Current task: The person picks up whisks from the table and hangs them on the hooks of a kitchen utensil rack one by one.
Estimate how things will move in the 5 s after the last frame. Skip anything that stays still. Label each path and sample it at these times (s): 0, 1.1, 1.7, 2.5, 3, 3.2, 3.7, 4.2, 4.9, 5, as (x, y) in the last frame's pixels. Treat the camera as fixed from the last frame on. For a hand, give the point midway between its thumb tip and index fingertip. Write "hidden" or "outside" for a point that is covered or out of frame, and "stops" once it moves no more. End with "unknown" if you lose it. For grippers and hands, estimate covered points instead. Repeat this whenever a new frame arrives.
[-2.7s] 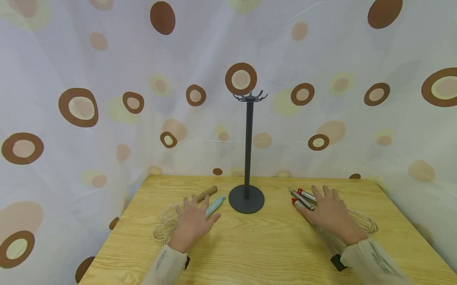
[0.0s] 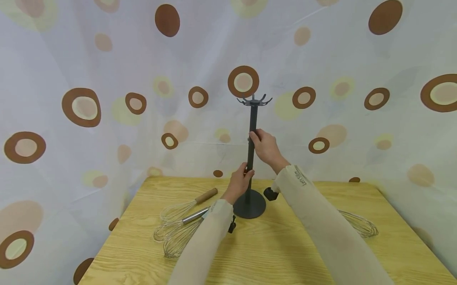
dark gray utensil rack: (251, 158) (257, 166) (262, 171) (268, 177) (271, 179) (271, 179) (273, 181) stops
left hand: (258, 168) (264, 183) (267, 188) (274, 194) (275, 196) (276, 197) (278, 199) (280, 200) (274, 198) (268, 197)
right hand: (254, 135) (260, 142) (265, 146) (272, 151) (274, 153) (274, 153) (276, 154) (278, 155) (279, 152) (282, 150)

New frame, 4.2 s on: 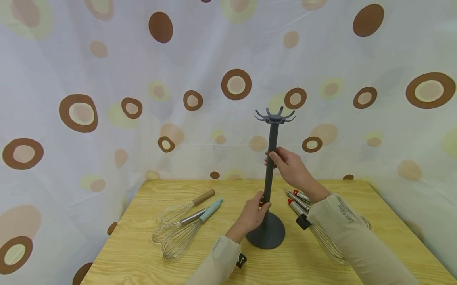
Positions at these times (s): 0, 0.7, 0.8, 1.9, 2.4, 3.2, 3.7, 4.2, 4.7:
whisk with light blue handle: (197, 223) (197, 223) (197, 223) (197, 223) (197, 223) (204, 221) (217, 206) (226, 193) (236, 179)
left hand: (275, 199) (269, 196) (264, 196) (222, 202) (221, 203) (224, 204) (233, 191) (238, 174) (244, 157)
right hand: (271, 154) (272, 152) (275, 149) (292, 119) stops

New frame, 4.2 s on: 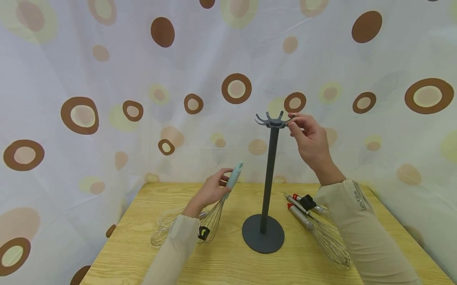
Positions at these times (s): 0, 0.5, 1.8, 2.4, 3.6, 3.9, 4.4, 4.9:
whisk with light blue handle: (225, 196) (235, 181) (240, 160) (238, 162) (259, 169) stops
left hand: (238, 177) (243, 160) (254, 140) (256, 141) (241, 157) (231, 177) (218, 201) (207, 210)

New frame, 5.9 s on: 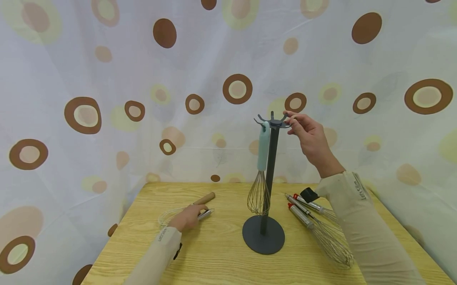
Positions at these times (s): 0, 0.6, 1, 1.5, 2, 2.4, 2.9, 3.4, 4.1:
small steel whisk: (190, 222) (201, 211) (211, 193) (226, 171) (238, 154) (240, 151) (244, 154) (250, 157) (251, 162)
left hand: (210, 211) (220, 195) (226, 177) (236, 154) (246, 137) (251, 135) (254, 138) (258, 140) (256, 145)

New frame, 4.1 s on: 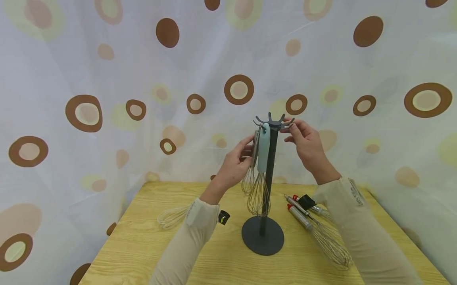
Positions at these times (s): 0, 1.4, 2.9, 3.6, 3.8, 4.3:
whisk with wooden handle: (189, 207) (189, 207) (193, 214) (203, 201) (206, 195) (212, 183)
left hand: (258, 145) (214, 192) (218, 206) (224, 185) (226, 178) (228, 164)

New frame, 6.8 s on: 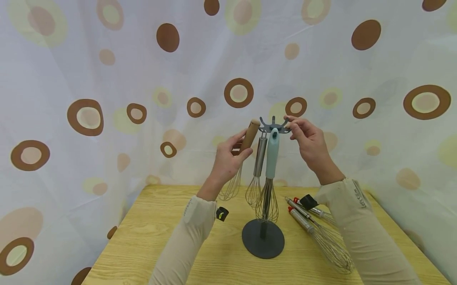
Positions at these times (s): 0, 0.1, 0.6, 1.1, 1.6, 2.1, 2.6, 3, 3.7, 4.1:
left hand: (254, 139) (255, 140) (257, 141) (256, 145) (252, 138) (261, 129) (265, 132) (264, 132) (260, 131) (259, 132)
right hand: (292, 127) (292, 127) (292, 127) (291, 127) (288, 141) (293, 176) (302, 202) (302, 209) (301, 212) (299, 213)

